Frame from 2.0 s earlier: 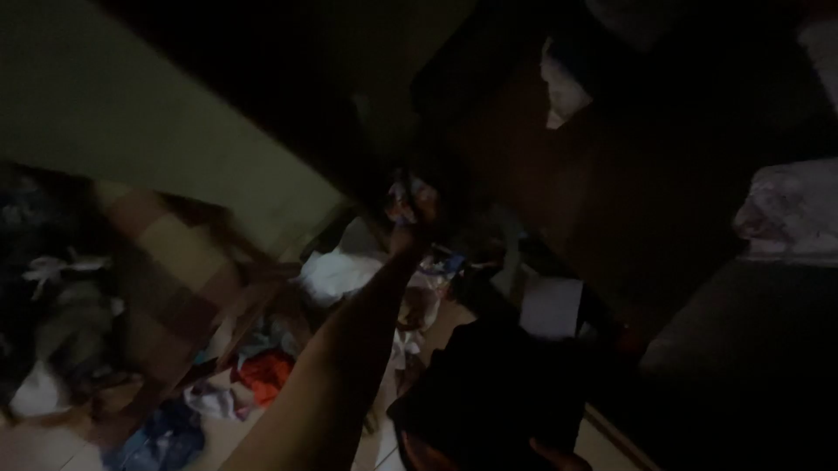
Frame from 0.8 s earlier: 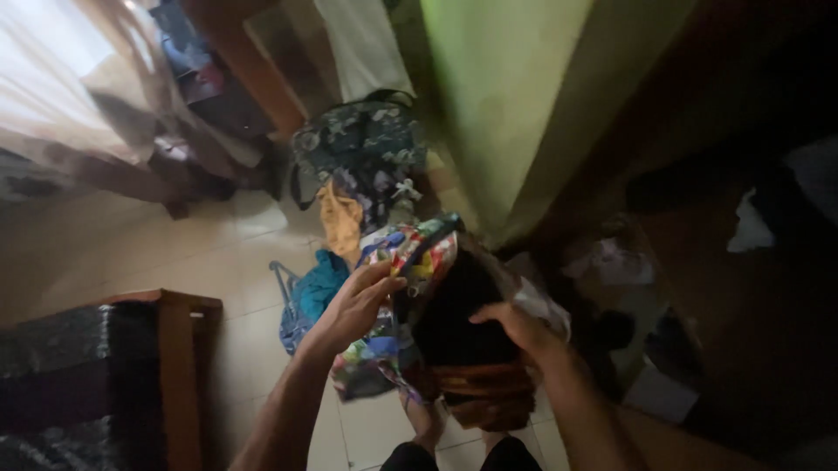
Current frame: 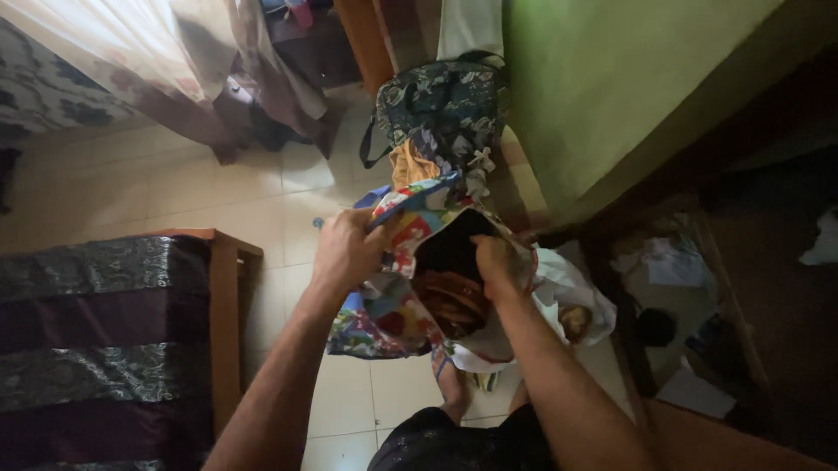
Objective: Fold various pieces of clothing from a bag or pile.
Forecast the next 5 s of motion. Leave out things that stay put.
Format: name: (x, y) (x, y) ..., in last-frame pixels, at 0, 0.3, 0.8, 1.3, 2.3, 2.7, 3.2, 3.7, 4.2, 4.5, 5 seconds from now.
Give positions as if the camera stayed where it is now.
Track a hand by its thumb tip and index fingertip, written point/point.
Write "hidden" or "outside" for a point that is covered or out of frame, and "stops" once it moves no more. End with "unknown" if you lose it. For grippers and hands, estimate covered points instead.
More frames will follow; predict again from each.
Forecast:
colorful printed tote bag: (416, 272) (437, 265) (526, 233) (516, 238) (494, 236) (488, 257) (449, 320) (385, 322) (424, 180) (453, 169) (445, 182)
folded black and brown clothes stack: (452, 275) (489, 260) (548, 238) (538, 229) (507, 231) hidden hidden hidden hidden hidden hidden
mustard yellow garment: (412, 166) (412, 166) (412, 166) (412, 166) (412, 166) (412, 166) (422, 188) (509, 198) (622, 270) (649, 296) (639, 313)
dark gray patterned shorts with white lining: (454, 160) (454, 160) (454, 160) (454, 160) (454, 160) (454, 160) (456, 165) (573, 196) (686, 253) (706, 273) (669, 306)
left hand: (395, 220)/(391, 221) (466, 222)/(463, 242) (464, 210)/(476, 220) (460, 225)/(472, 233) (447, 254)/(455, 253) (473, 282)/(476, 280) (466, 353)/(458, 335) (363, 354)/(362, 346) (339, 170)/(348, 150) (386, 196)/(398, 190) (424, 230)/(432, 232)
right hand: (479, 239)/(472, 247) (491, 232)/(486, 239) (557, 225)/(551, 231) (540, 278)/(533, 282) (520, 268)/(509, 273) (437, 173)/(466, 159) (448, 202)/(464, 196) (566, 233)/(564, 229) (659, 290)/(657, 293) (681, 320)/(676, 319) (655, 319)/(652, 322)

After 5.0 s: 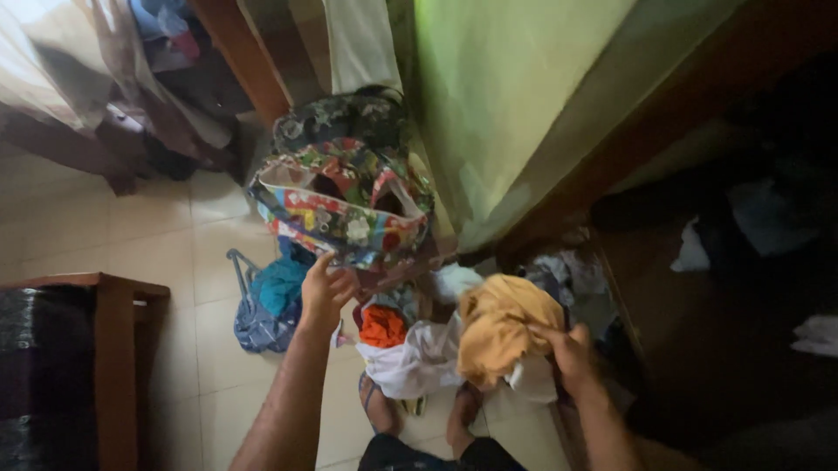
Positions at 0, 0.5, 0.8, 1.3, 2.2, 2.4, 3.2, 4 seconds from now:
mustard yellow garment: (505, 327) (433, 331) (422, 338) (421, 363) stops
dark gray patterned shorts with white lining: (547, 314) (476, 328) (497, 322) (508, 320) (451, 313) (422, 317) (355, 351) (356, 322)
left hand: (327, 257)/(337, 258) (438, 321)/(455, 331) (422, 321)/(437, 326) (473, 305)/(473, 306) (468, 293)/(455, 300) (506, 370)/(497, 362) (312, 335)/(316, 325) (377, 362)/(375, 374)
right hand: (536, 327)/(537, 329) (468, 322)/(466, 324) (525, 299)/(533, 323) (559, 297)/(541, 303) (480, 318)/(473, 313) (455, 322)/(447, 311) (374, 348)/(360, 334) (350, 309)/(360, 315)

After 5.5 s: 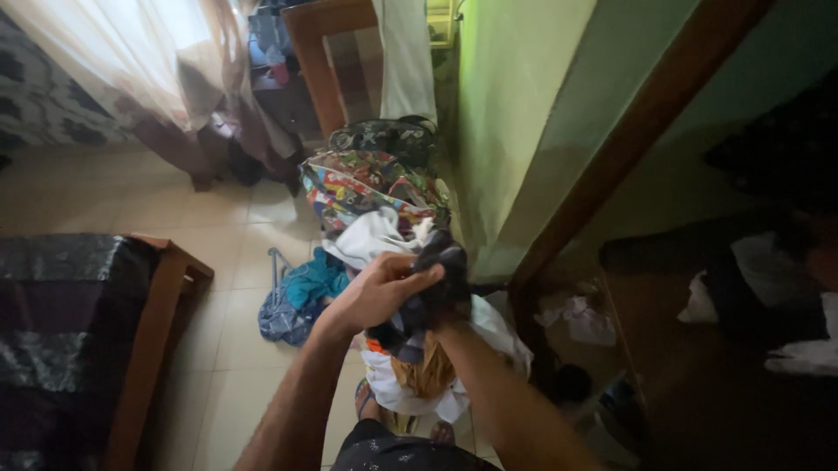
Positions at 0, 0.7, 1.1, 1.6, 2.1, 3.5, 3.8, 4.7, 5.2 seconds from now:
dark gray patterned shorts with white lining: (422, 281) (403, 272) (330, 282) (279, 287) (302, 260) (396, 313) (412, 339) (340, 351) (314, 331)
left hand: (437, 272)/(422, 293) (386, 312)/(405, 283) (310, 266)/(322, 255) (192, 239)/(195, 224) (266, 252)/(275, 217) (315, 292)/(309, 282) (348, 329)/(345, 323) (263, 361)/(275, 349) (249, 343)/(258, 332)
right hand: (426, 266)/(424, 273) (406, 250)/(392, 244) (359, 250)/(342, 241) (414, 273)/(409, 280) (277, 289)/(297, 277) (484, 270)/(481, 259) (475, 277)/(478, 253) (414, 319)/(407, 298) (344, 295)/(335, 288)

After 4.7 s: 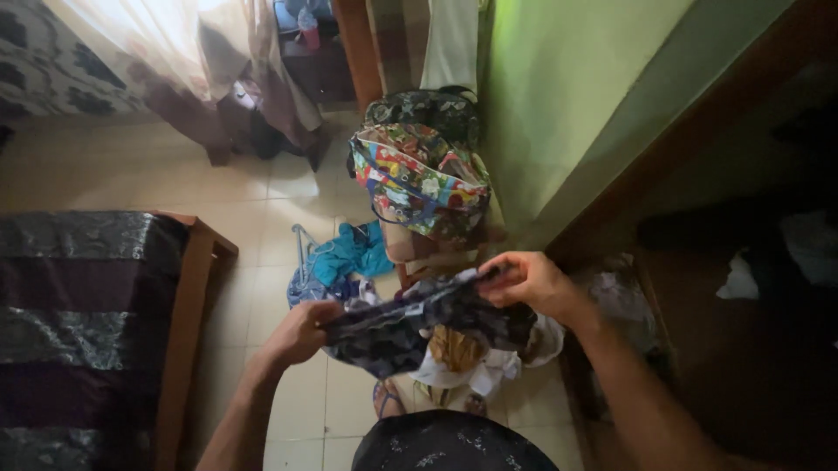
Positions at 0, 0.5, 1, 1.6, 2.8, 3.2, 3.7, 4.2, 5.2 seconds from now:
dark gray patterned shorts with white lining: (412, 324) (387, 305) (368, 263) (362, 263) (418, 254) (436, 264) (440, 246) (446, 263) (438, 261)
left hand: (331, 333)/(341, 321) (313, 315)/(319, 304) (360, 293)/(343, 241) (334, 238)/(342, 224) (403, 204)/(391, 195) (417, 182)/(408, 194) (422, 207)/(422, 212) (410, 217)/(399, 177) (415, 232)/(412, 207)
right hand: (495, 294)/(483, 273) (432, 269)/(421, 261) (397, 241)/(396, 233) (407, 250)/(417, 238) (452, 224)/(465, 212) (486, 205)/(476, 205) (479, 218)/(477, 220) (481, 199)/(479, 201) (459, 223)/(469, 209)

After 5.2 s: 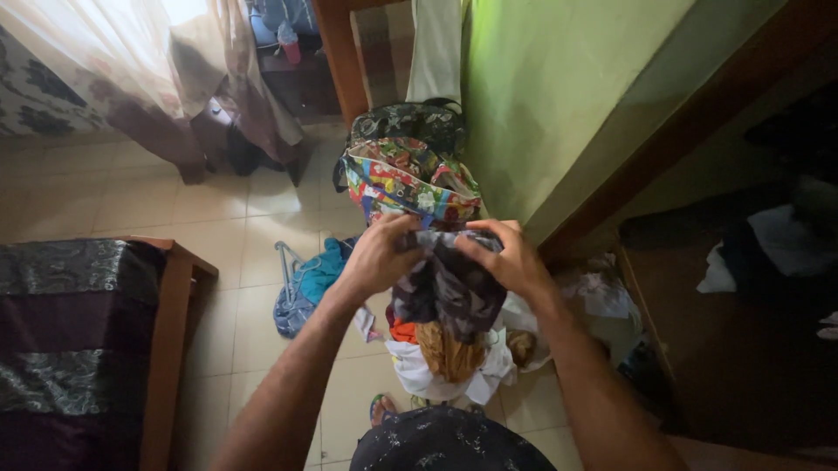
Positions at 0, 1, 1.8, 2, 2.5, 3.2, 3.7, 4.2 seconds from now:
dark gray patterned shorts with white lining: (448, 281) (407, 276) (405, 260) (389, 257) (382, 275) (416, 256) (396, 266) (392, 266)
left hand: (424, 254)/(419, 229) (363, 231)/(369, 227) (377, 226)/(384, 215) (380, 225)/(383, 213) (379, 246)/(386, 224) (394, 235)/(382, 233) (368, 234)/(403, 236) (356, 230)/(394, 222)
right hand: (466, 242)/(473, 226) (440, 234)/(431, 213) (463, 197)/(458, 181) (434, 229)/(439, 214) (395, 265)/(406, 226) (422, 214)/(411, 220) (403, 234)/(393, 238) (388, 239)/(411, 212)

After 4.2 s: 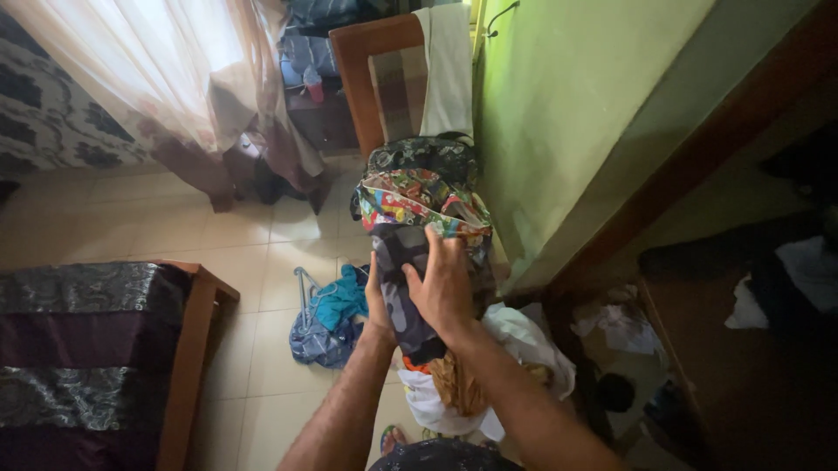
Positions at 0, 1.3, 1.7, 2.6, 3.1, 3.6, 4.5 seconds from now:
dark gray patterned shorts with white lining: (409, 290) (404, 297) (408, 294) (410, 288) (394, 299) (393, 300) (422, 275)
left hand: (375, 255)/(411, 247) (395, 217)/(388, 224) (389, 210)/(379, 226) (365, 226)/(360, 247) (359, 259)/(400, 260) (367, 270)/(403, 264) (392, 264)/(433, 257)
right hand: (405, 264)/(428, 238) (417, 263)/(411, 258) (408, 289)/(405, 277) (420, 282)/(413, 274) (392, 289)/(382, 283) (395, 269)/(414, 250) (399, 281)/(434, 241)

